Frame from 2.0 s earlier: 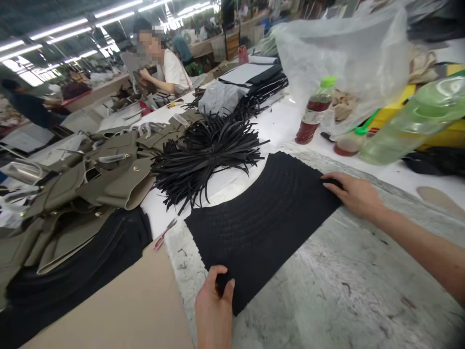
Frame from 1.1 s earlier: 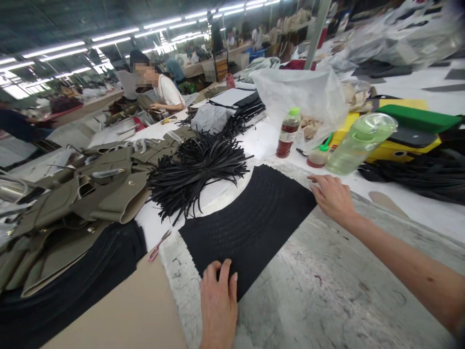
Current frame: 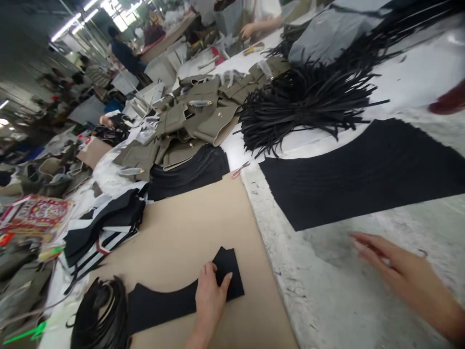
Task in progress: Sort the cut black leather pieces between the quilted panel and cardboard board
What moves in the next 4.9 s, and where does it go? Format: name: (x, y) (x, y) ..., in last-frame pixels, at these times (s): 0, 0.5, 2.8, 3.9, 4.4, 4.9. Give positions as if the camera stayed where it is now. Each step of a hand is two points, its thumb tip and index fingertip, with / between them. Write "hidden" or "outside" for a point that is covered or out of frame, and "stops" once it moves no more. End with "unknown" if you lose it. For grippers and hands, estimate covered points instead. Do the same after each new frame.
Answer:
curved black leather piece: (180, 302) (153, 311) outside outside outside (303, 265)
left hand: (226, 271)/(220, 270) (199, 278)/(206, 282) unknown
right hand: (359, 248)/(349, 237) (229, 280)/(228, 278) unknown

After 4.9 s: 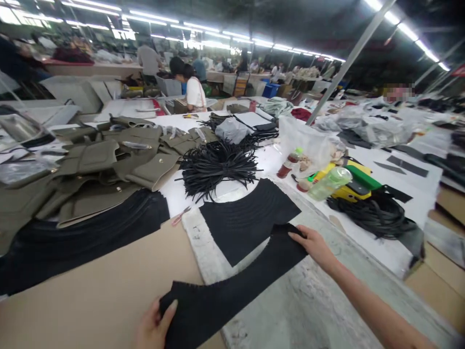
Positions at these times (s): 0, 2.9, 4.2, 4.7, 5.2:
curved black leather piece: (240, 289) (264, 237) stops
right hand: (290, 233)/(292, 238) (300, 204)/(297, 200) (294, 207)/(292, 204) (299, 209)/(295, 206) unknown

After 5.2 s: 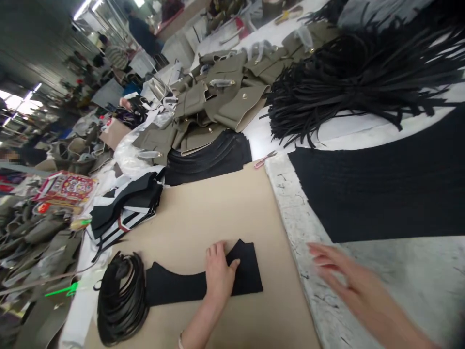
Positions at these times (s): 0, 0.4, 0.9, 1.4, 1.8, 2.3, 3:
curved black leather piece: (198, 287) (166, 301) (144, 321) (165, 325) outside outside hidden
left hand: (231, 258)/(227, 247) (216, 271)/(214, 268) (178, 309)/(176, 290) (132, 299)/(126, 295) (128, 311)/(132, 299) outside/(103, 332) unknown

